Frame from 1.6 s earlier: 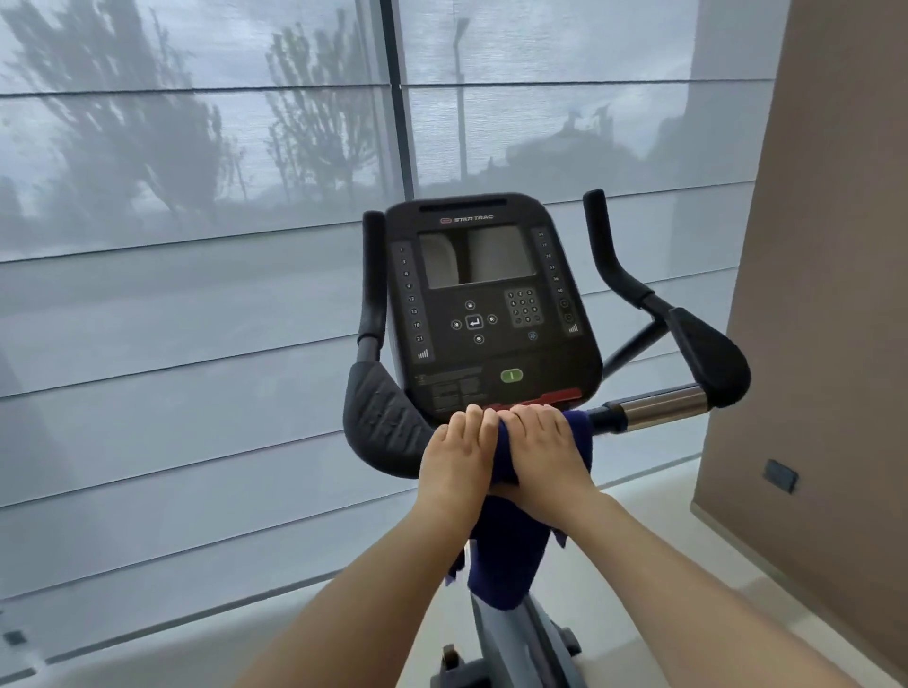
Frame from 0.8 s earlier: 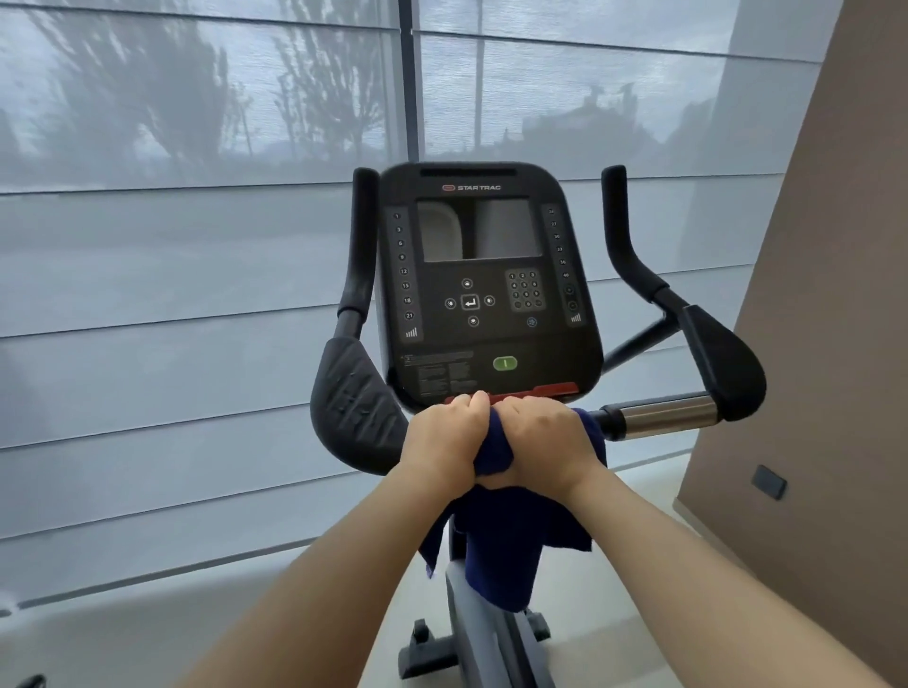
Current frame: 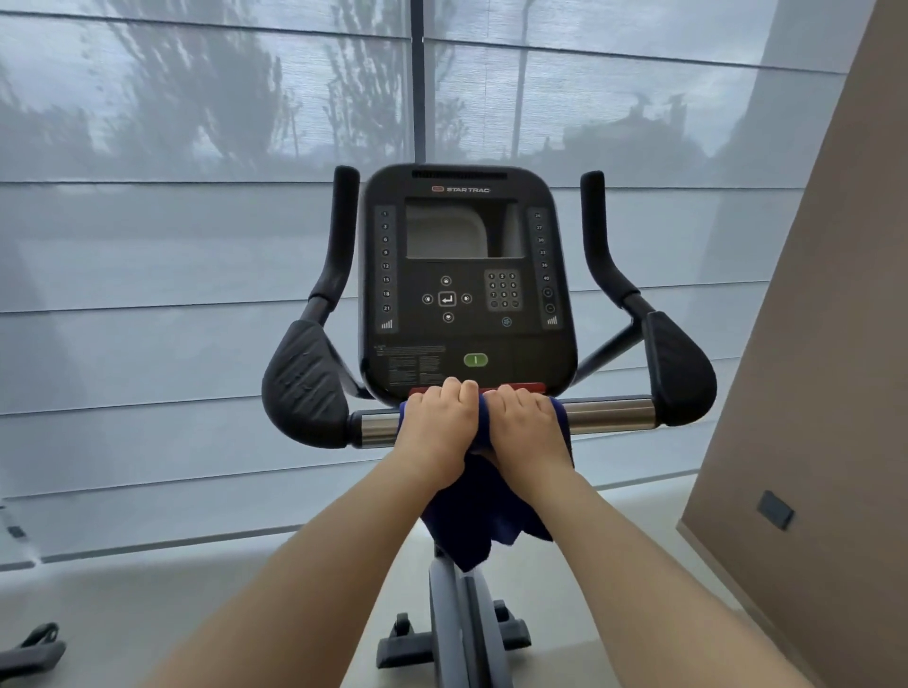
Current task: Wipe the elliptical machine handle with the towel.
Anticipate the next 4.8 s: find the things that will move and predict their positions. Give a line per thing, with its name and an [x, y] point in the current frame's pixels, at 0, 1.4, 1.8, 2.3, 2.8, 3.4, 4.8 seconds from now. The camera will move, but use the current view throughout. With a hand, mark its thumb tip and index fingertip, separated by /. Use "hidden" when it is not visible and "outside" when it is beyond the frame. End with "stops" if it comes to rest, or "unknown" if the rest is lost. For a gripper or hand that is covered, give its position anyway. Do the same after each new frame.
blue towel: [480, 496] [270, 418] [292, 438] [297, 426] [293, 420] [258, 407] [267, 372]
left hand: [455, 439]/[469, 391] [261, 362]/[263, 302] [295, 359]/[306, 328] [291, 378]/[293, 333] [277, 366]/[296, 356] [242, 396]/[266, 375] [276, 322]/[321, 301]
right hand: [476, 422]/[487, 406] [303, 365]/[305, 338] [305, 364]/[317, 319] [301, 381]/[313, 334] [312, 374]/[314, 337] [262, 395]/[295, 359] [264, 303]/[340, 292]

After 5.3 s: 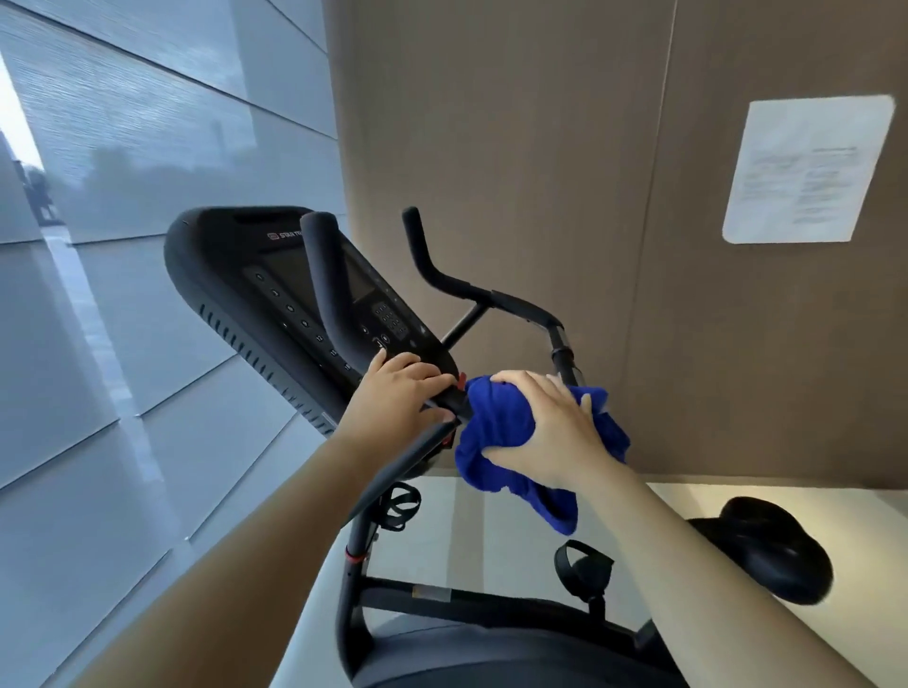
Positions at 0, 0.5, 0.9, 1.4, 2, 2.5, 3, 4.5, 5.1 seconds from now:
blue towel: [508, 433] [527, 434] [531, 442] [513, 430] [486, 447] [507, 447] [509, 469] [446, 453] [443, 458]
left hand: [454, 408]/[459, 371] [453, 411]/[455, 374] [472, 420]/[464, 379] [458, 412]/[464, 371] [445, 388]/[458, 367] [451, 396]/[455, 371] [452, 397]/[460, 368] [478, 400]/[491, 382] [470, 437]/[478, 379]
right hand: [479, 448]/[492, 384] [518, 460]/[517, 404] [515, 457]/[519, 407] [519, 411]/[528, 331] [476, 398]/[485, 383] [507, 362]/[497, 350] [488, 409]/[504, 389] [479, 458]/[504, 377] [485, 440]/[515, 365]

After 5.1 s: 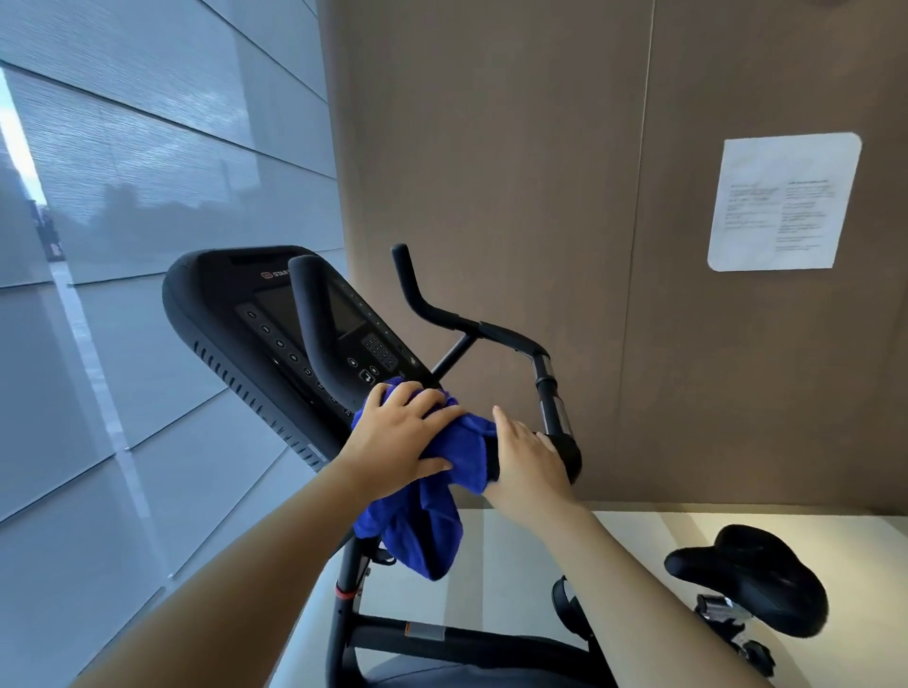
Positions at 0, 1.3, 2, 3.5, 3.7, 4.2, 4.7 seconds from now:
blue towel: [421, 489] [360, 456] [387, 463] [318, 378] [336, 417] [351, 448] [327, 371]
left hand: [448, 468]/[456, 411] [413, 398]/[403, 399] [412, 378]/[398, 396] [377, 339]/[350, 354] [391, 357]/[368, 380] [391, 392]/[384, 384] [375, 302]/[351, 297]
right hand: [463, 471]/[492, 398] [400, 430]/[442, 391] [425, 450]/[443, 416] [406, 453]/[442, 422] stops

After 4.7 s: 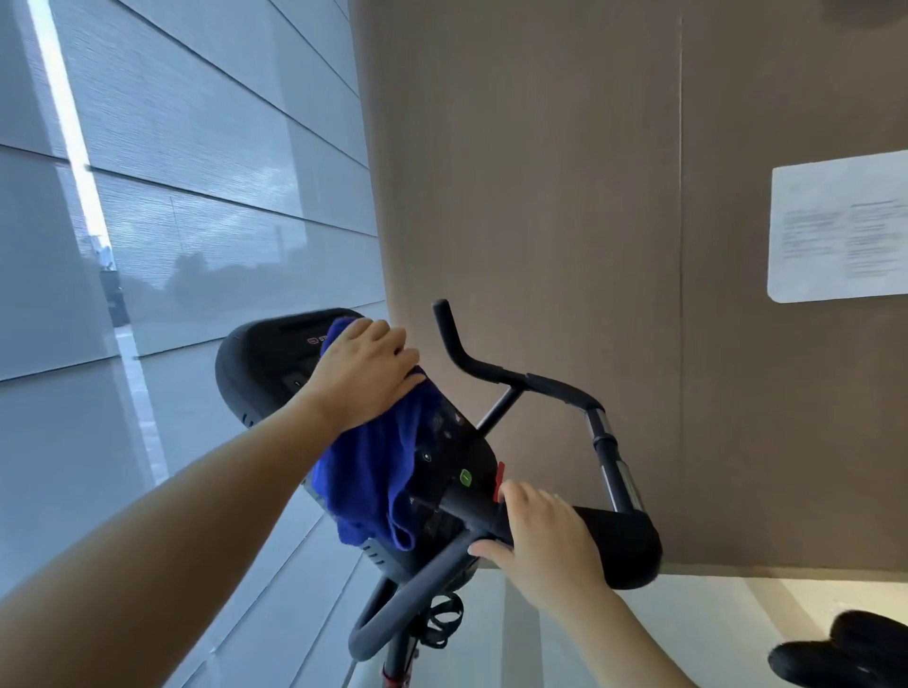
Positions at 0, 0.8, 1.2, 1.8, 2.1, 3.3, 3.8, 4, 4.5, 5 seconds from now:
blue towel: [372, 447] [408, 499] [415, 526] [389, 523] [403, 534] [593, 604] [593, 606] [633, 597] [625, 597] [592, 590]
left hand: [420, 371]/[395, 367] [457, 420]/[434, 443] [413, 497]/[435, 428] [403, 497]/[410, 427] [418, 508]/[418, 437] [598, 575]/[575, 497] [592, 563]/[565, 487] [641, 537]/[593, 472] [628, 516]/[583, 470] [595, 554]/[540, 485]
right hand: [461, 537]/[498, 498] [465, 537]/[498, 495] [462, 541]/[493, 481] [384, 502]/[417, 430] [428, 509]/[425, 448] [626, 574]/[590, 520] [615, 566]/[590, 503] [659, 527]/[624, 479] [647, 524]/[622, 482] [597, 550]/[566, 504]

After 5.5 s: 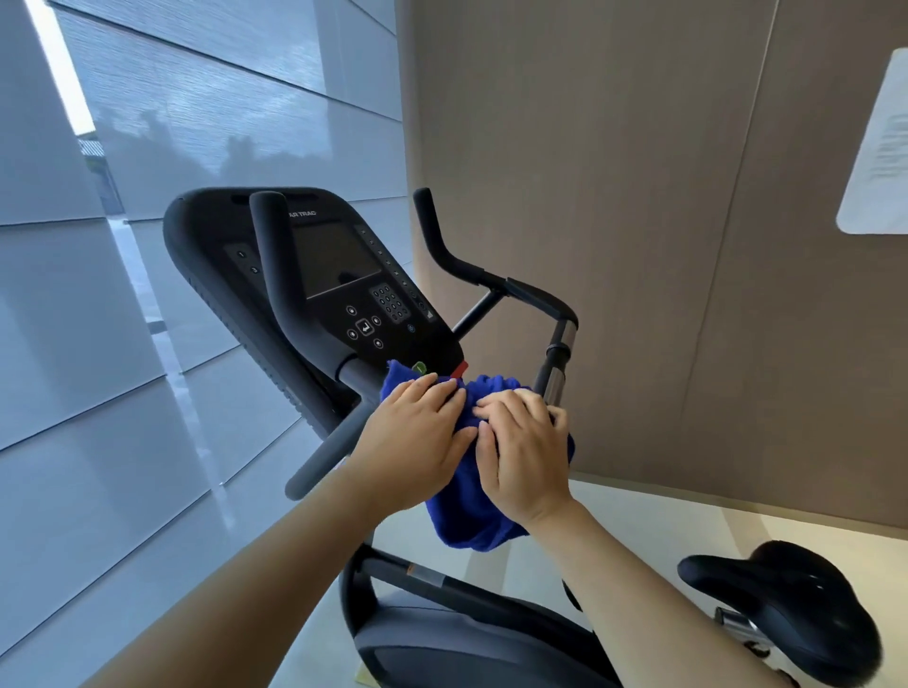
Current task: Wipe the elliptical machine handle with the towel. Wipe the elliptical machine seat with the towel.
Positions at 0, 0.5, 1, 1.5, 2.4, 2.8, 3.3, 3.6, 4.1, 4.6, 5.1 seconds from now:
blue towel: [468, 461] [523, 491] [885, 665] outside outside outside outside [906, 436] [904, 431] [837, 475] [809, 589]
left hand: [478, 422]/[470, 382] [530, 445]/[527, 428] [841, 554]/[847, 554] outside outside outside [904, 353]/[883, 356] [852, 353]/[824, 353] [836, 342]/[827, 342] [771, 424]/[765, 427] [783, 567]/[756, 544]
right hand: [485, 417]/[476, 417] [545, 421]/[548, 445] outside/[890, 568] outside outside outside outside outside [890, 408]/[886, 400] [856, 466]/[865, 465] [790, 534]/[772, 524]

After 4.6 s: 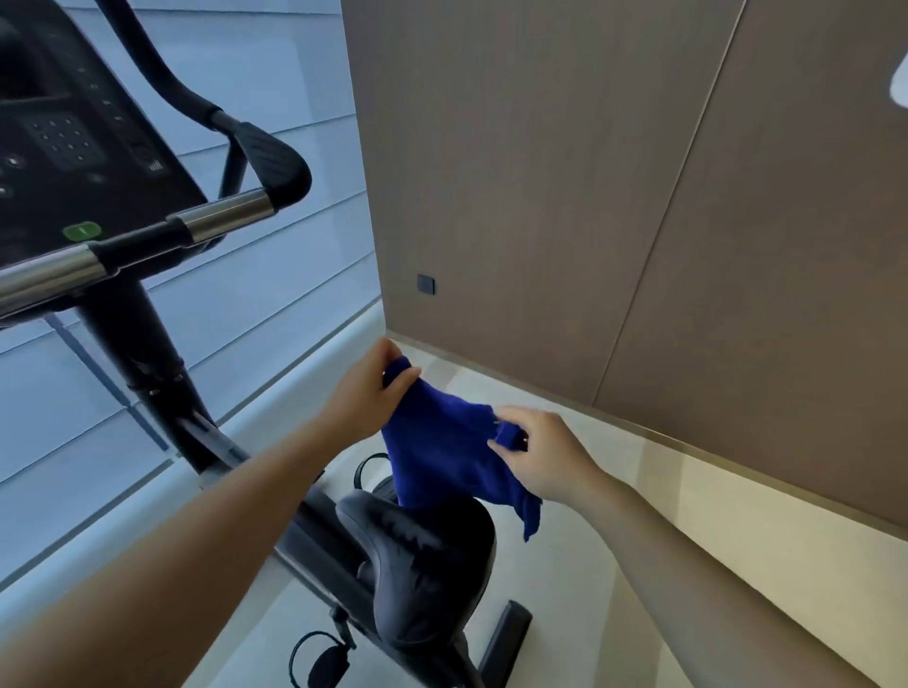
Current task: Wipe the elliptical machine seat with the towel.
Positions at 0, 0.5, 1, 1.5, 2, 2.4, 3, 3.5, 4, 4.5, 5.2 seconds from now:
blue towel: [451, 447] [423, 555] [432, 562] [425, 573] [420, 584] [449, 577] [437, 580] [373, 541] [373, 531] [380, 533] [419, 572]
left hand: [413, 366]/[399, 369] [406, 526]/[414, 494] [425, 515]/[424, 479] [412, 578]/[419, 531] [425, 533]/[426, 492] [441, 500]/[432, 473] [450, 525]/[442, 488] [333, 502]/[362, 474] [372, 513]/[391, 480] [373, 544]/[390, 498] [402, 588]/[428, 537]
right hand: [496, 440]/[484, 443] [440, 494]/[454, 478] [437, 497]/[449, 496] [424, 586]/[445, 534] [430, 531]/[460, 495] [451, 494]/[455, 482] [468, 517]/[493, 499] [368, 504]/[396, 484] [377, 494]/[402, 478] [377, 533]/[401, 502] [424, 569]/[457, 539]

